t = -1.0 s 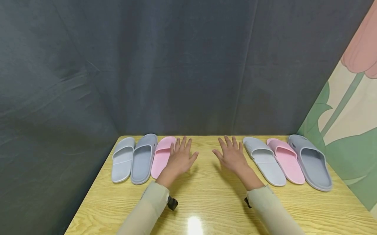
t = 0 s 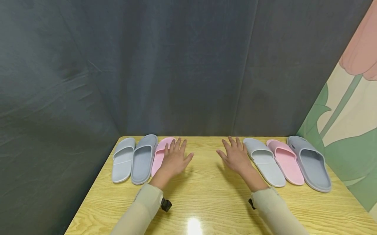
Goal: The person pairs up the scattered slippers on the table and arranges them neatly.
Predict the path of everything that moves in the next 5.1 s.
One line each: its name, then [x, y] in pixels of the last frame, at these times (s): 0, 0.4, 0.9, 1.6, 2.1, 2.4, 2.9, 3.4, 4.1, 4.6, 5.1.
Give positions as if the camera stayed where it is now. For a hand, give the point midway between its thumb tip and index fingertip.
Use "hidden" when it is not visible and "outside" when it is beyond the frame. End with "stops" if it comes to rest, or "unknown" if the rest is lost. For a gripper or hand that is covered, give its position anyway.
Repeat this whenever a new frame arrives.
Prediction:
left hand: [194, 146] [191, 146] [186, 147] [179, 149] [173, 148] [171, 149] [166, 149] [161, 149] [149, 145] [141, 144] [135, 143]

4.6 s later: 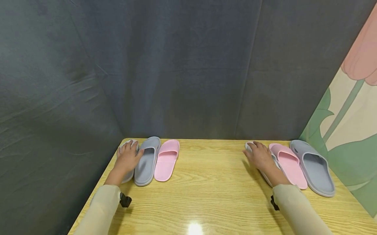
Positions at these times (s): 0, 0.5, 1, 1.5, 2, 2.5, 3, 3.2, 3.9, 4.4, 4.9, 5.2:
left hand: [144, 146] [138, 145] [138, 144] [138, 144] [137, 144] [138, 144] [139, 144] [139, 144] [138, 145] [136, 143] stops

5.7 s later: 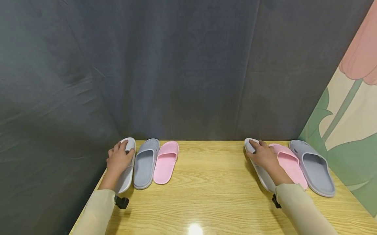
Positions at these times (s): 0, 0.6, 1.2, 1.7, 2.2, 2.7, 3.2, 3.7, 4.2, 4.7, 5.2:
light gray slipper: [124, 164] [127, 165] [130, 167] [134, 168] [138, 168] [143, 168] [147, 169] [150, 170] [153, 169] [155, 170] [159, 169]
light gray slipper: [264, 165] [263, 166] [260, 167] [260, 169] [257, 169] [255, 169] [253, 168] [250, 169] [248, 169] [246, 169] hidden
left hand: [133, 144] [136, 145] [140, 146] [143, 146] [146, 146] [152, 146] [156, 147] [159, 148] [162, 148] [165, 147] [168, 147]
right hand: [254, 147] [253, 148] [251, 149] [251, 149] [248, 149] [247, 149] [244, 149] [242, 149] [240, 149] [239, 148] unknown

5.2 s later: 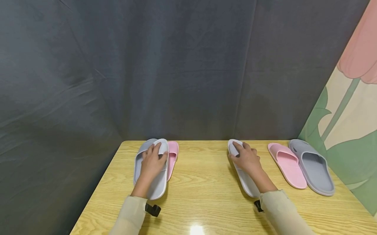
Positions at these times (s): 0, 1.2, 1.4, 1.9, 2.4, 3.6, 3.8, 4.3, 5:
light gray slipper: [158, 168] [163, 169] [164, 169] [168, 168] [171, 169] [178, 168] [180, 168] [182, 168] [187, 167]
light gray slipper: hidden [242, 168] [242, 168] [240, 167] hidden hidden [234, 167] stops
left hand: [168, 147] [172, 148] [174, 148] [177, 147] [181, 148] [187, 147] [189, 147] [191, 146] [196, 146]

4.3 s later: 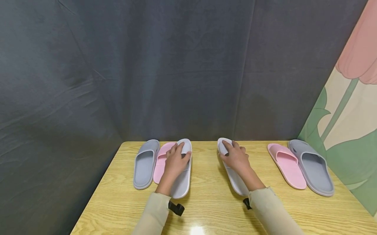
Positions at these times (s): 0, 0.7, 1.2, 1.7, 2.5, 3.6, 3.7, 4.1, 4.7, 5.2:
light gray slipper: [181, 168] [186, 167] [191, 166] [194, 165] [198, 163] [202, 162] [202, 162] [204, 161] stops
light gray slipper: [233, 167] [232, 166] [230, 165] [230, 164] [229, 163] [229, 162] [229, 162] [229, 162] stops
left hand: [191, 147] [195, 146] [200, 145] [203, 144] [207, 142] unknown

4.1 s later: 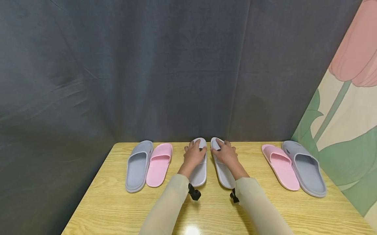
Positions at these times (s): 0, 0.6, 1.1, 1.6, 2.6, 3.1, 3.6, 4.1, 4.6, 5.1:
left hand: [206, 143] [207, 142] [208, 142] [205, 144] [205, 145] [206, 146] [206, 146] [203, 146] [199, 145] [195, 146]

